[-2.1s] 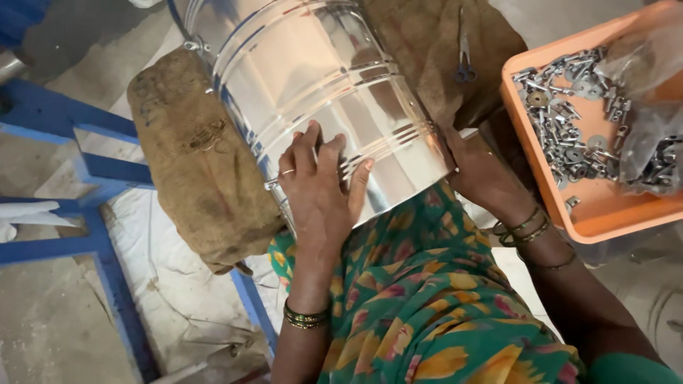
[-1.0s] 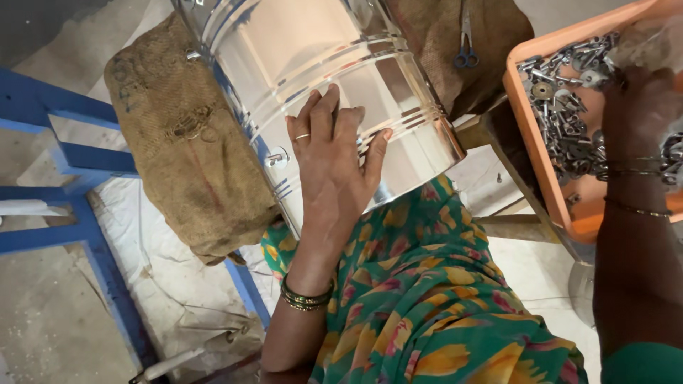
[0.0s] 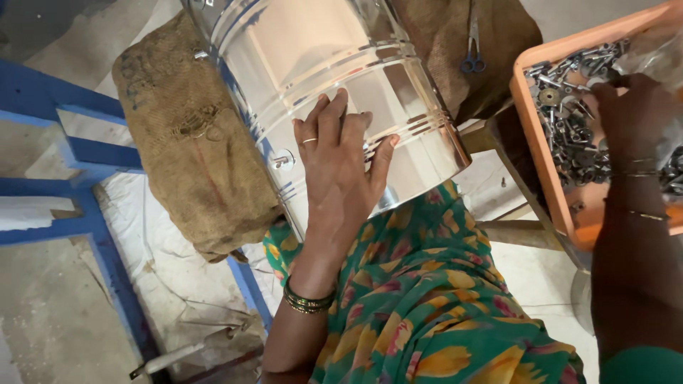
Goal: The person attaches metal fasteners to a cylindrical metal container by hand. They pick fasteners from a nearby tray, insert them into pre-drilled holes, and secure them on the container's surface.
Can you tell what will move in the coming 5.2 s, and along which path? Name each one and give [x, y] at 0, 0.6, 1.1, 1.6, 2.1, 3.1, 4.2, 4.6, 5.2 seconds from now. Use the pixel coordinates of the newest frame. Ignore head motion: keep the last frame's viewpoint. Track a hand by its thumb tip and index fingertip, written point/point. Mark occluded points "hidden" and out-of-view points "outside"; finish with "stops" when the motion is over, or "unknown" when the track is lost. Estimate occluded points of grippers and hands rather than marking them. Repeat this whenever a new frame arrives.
shiny steel cylindrical container: [326, 91] [324, 91] [324, 92] [323, 94] [324, 94] [311, 90] [277, 83] stops
flat metal washer: hidden [656, 62] [643, 66] [625, 73] [592, 74] [492, 77] [355, 103] [349, 111] [351, 107]
metal eye bolt fastener: hidden hidden hidden hidden hidden hidden [293, 124] [303, 134] [319, 131]
left hand: [391, 140]/[365, 117] [388, 142]/[364, 120] [389, 142]/[365, 120] [388, 142]/[363, 120] [389, 141]/[363, 120] [339, 130]/[335, 106] [301, 131]/[287, 104] [311, 136]/[304, 114] [323, 141]/[314, 114]
right hand: [602, 87]/[615, 85] [643, 74]/[632, 83] [631, 77]/[627, 81] [619, 82]/[619, 69] [583, 95]/[591, 94] [484, 94]/[486, 82] [357, 112]/[344, 89] [351, 122]/[340, 93] [356, 119]/[340, 89]

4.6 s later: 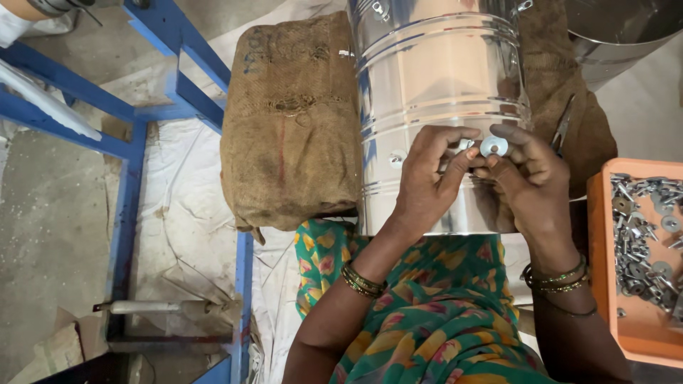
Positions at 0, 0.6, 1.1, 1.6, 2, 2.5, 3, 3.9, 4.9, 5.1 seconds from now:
flat metal washer: [494, 147] [497, 145] [494, 143] [495, 140] [479, 136] [484, 140] [484, 141] [482, 141] [474, 143] [473, 145]
metal eye bolt fastener: [465, 145] [479, 149] [479, 149] [477, 148] [467, 146] [471, 146] [470, 147] [468, 151] [466, 145] [466, 142]
left hand: [473, 150]/[475, 130] [477, 159]/[483, 135] [473, 161]/[483, 134] [471, 161]/[481, 132] [465, 156]/[472, 129] [465, 158]/[473, 130] [467, 160]/[474, 131] [468, 163]/[474, 133] [463, 156]/[461, 134] [462, 156]/[463, 132]
right hand: [493, 156]/[494, 130] [497, 155]/[496, 127] [498, 158]/[495, 127] [498, 157]/[496, 126] [487, 162]/[485, 129] [491, 153]/[485, 129] [493, 148]/[489, 131] [489, 151]/[492, 135] [480, 155]/[483, 142] [480, 156]/[484, 133]

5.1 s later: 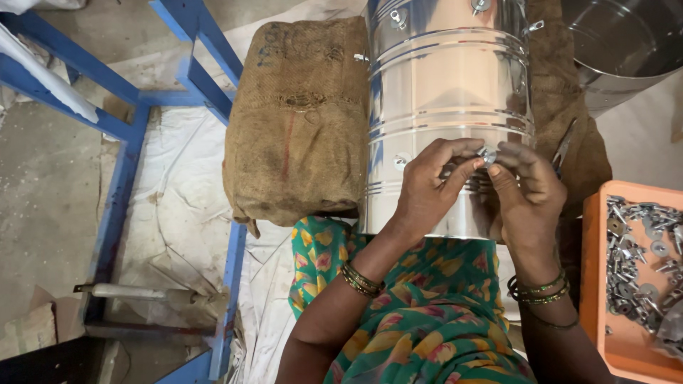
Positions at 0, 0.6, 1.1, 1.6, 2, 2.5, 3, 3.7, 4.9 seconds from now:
shiny steel cylindrical container: [448, 108] [448, 108] [448, 108] [448, 108] [448, 108] [448, 108] [448, 108] [448, 108] [460, 120]
flat metal washer: [489, 156] [490, 156] [489, 159] [504, 154] [491, 160] [487, 161] [488, 158] [490, 160] [507, 161]
metal eye bolt fastener: [483, 153] [487, 156] [498, 159] [513, 153] [502, 156] [492, 160] [490, 160] [491, 162] hidden
left hand: [477, 165]/[481, 142] [477, 165]/[485, 144] [469, 160]/[478, 143] [473, 160]/[478, 139] [477, 161]/[481, 141] [474, 160]/[480, 141] [477, 161]/[483, 141] [480, 163]/[486, 140] [504, 167]/[510, 154]
right hand: [493, 168]/[499, 146] [484, 169]/[493, 143] [504, 163]/[508, 151] [518, 159]/[525, 148] [512, 161]/[514, 148] [514, 167]/[506, 152] [504, 168]/[496, 148] [508, 174]/[506, 143] outside

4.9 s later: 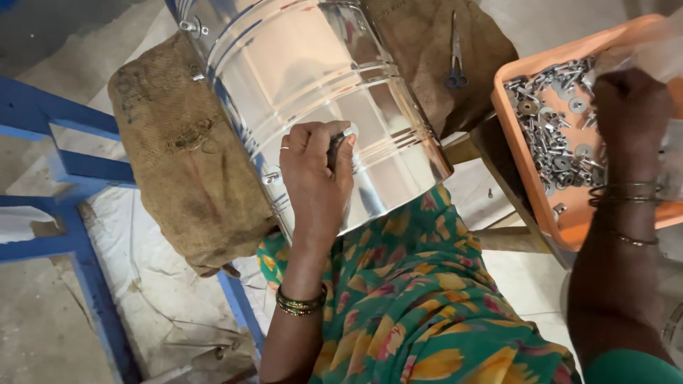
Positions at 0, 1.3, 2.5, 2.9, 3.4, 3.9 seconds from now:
shiny steel cylindrical container: [312, 98] [255, 118] [245, 124] [239, 122] [245, 122] [249, 123]
left hand: [350, 139]/[345, 126] [329, 152]/[314, 147] [327, 148]/[310, 146] [323, 150]/[305, 148] [326, 151]/[308, 150] [328, 153]/[313, 146]
right hand: [600, 90]/[602, 84] [410, 229]/[398, 227] unknown

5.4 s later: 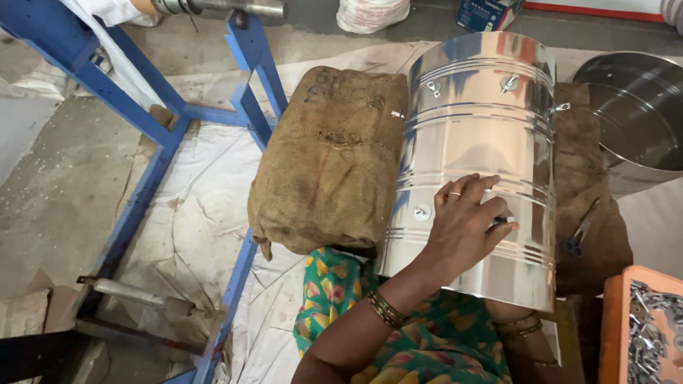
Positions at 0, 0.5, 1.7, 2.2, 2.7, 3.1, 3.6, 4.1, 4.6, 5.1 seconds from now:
shiny steel cylindrical container: [474, 166] [475, 166] [479, 167] [478, 166] [478, 167] [480, 164] [479, 165] [478, 164] [478, 165] [459, 156]
metal eye bolt fastener: [506, 220] [505, 219] [505, 219] [504, 218] [504, 219] [504, 217] [503, 218] [503, 217] [501, 218] [432, 195]
left hand: [513, 230]/[501, 216] [512, 228]/[500, 218] [512, 229]/[499, 218] [512, 229]/[499, 218] [511, 229]/[499, 216] [512, 227]/[498, 214] [511, 228]/[497, 216] [511, 228]/[497, 216] [510, 228]/[497, 218] [452, 209]/[438, 188]

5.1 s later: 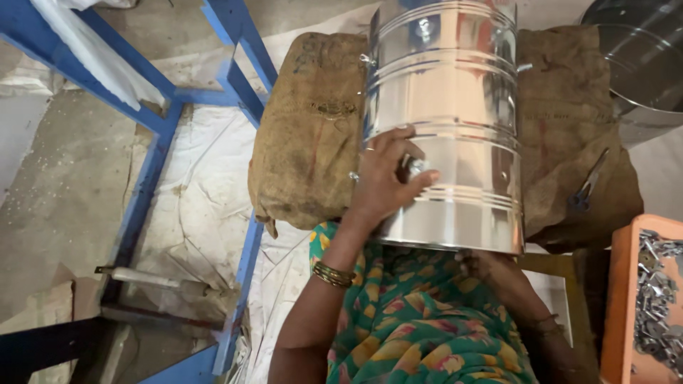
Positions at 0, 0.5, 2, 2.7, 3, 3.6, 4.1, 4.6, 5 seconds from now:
shiny steel cylindrical container: [443, 119] [434, 122] [402, 128] [432, 136] [439, 131] [447, 130] [452, 132] [468, 131] [472, 133]
flat metal washer: [414, 165] [409, 164] [339, 185] [356, 178] [357, 183] [365, 177] [371, 177] [386, 173] [390, 175]
metal eye bolt fastener: [412, 164] [408, 163] [333, 185] [350, 177] [353, 181] [358, 175] [366, 175] [382, 172] [386, 173]
left hand: [434, 177]/[418, 156] [426, 175]/[409, 152] [339, 230]/[320, 206] [353, 230]/[339, 196] [361, 232]/[347, 197] [407, 263]/[381, 199] [442, 209]/[420, 160] [444, 203]/[420, 166] [446, 198]/[423, 169]
right hand: [474, 240]/[462, 241] [480, 252]/[486, 262] [496, 244]/[502, 206] [502, 253]/[513, 199] [506, 247]/[515, 199] [510, 245]/[527, 197] [504, 260]/[529, 218] outside [676, 295]/[674, 287]

